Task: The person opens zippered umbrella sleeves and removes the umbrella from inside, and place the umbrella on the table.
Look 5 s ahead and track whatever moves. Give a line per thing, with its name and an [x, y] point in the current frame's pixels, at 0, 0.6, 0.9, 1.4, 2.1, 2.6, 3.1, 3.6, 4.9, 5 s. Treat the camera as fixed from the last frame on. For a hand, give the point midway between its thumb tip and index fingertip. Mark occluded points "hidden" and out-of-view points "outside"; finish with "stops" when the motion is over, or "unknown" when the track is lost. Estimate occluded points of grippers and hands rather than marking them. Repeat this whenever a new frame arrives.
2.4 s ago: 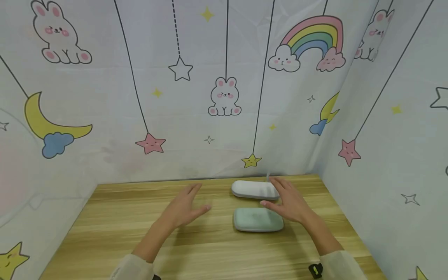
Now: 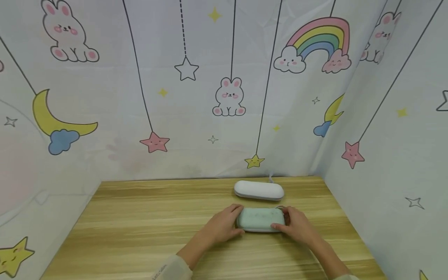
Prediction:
mint green zippered umbrella case: [261, 220] [261, 220] [260, 220] [251, 218] [233, 221] [221, 228] [214, 235] [211, 236] stops
left hand: [240, 216] [240, 216] [239, 218] [232, 220] [219, 235] [210, 244] [208, 253] [206, 255] [203, 236] [202, 231]
right hand: [272, 217] [272, 218] [272, 218] [262, 209] [242, 206] [227, 208] [218, 212] stops

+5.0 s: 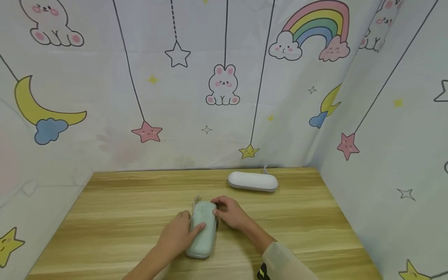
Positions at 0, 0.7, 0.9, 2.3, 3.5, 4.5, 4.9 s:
mint green zippered umbrella case: [202, 229] [202, 229] [202, 229] [194, 217] stops
left hand: [195, 222] [196, 215] [197, 214] [198, 202] [199, 209] stops
right hand: [209, 204] [208, 204] [208, 205] [210, 193] [207, 202] stops

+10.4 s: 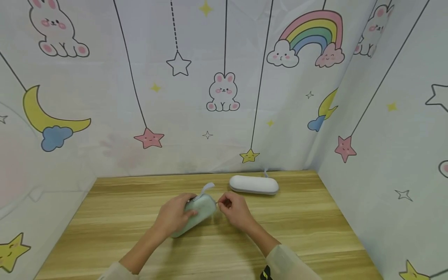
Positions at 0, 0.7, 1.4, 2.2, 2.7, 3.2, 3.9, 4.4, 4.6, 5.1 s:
mint green zippered umbrella case: [192, 215] [193, 216] [194, 214] [195, 214] [195, 216] [194, 220] [194, 224] stops
left hand: [195, 203] [192, 201] [191, 199] [189, 199] [189, 200] [188, 204] [187, 208] [194, 205] [200, 210] [200, 214]
right hand: [215, 202] [214, 200] [215, 195] [212, 196] [211, 198] [209, 201] [208, 206] stops

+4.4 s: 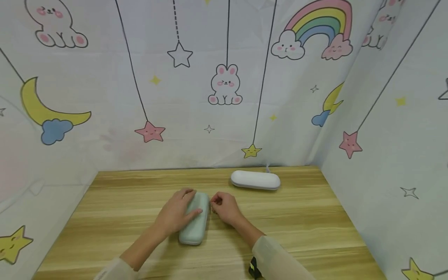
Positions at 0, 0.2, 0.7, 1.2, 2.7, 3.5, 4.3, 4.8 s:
left hand: [195, 200] [202, 205] [202, 209] stops
right hand: [208, 202] [208, 202] [209, 202] [210, 205] [210, 208] [210, 211] stops

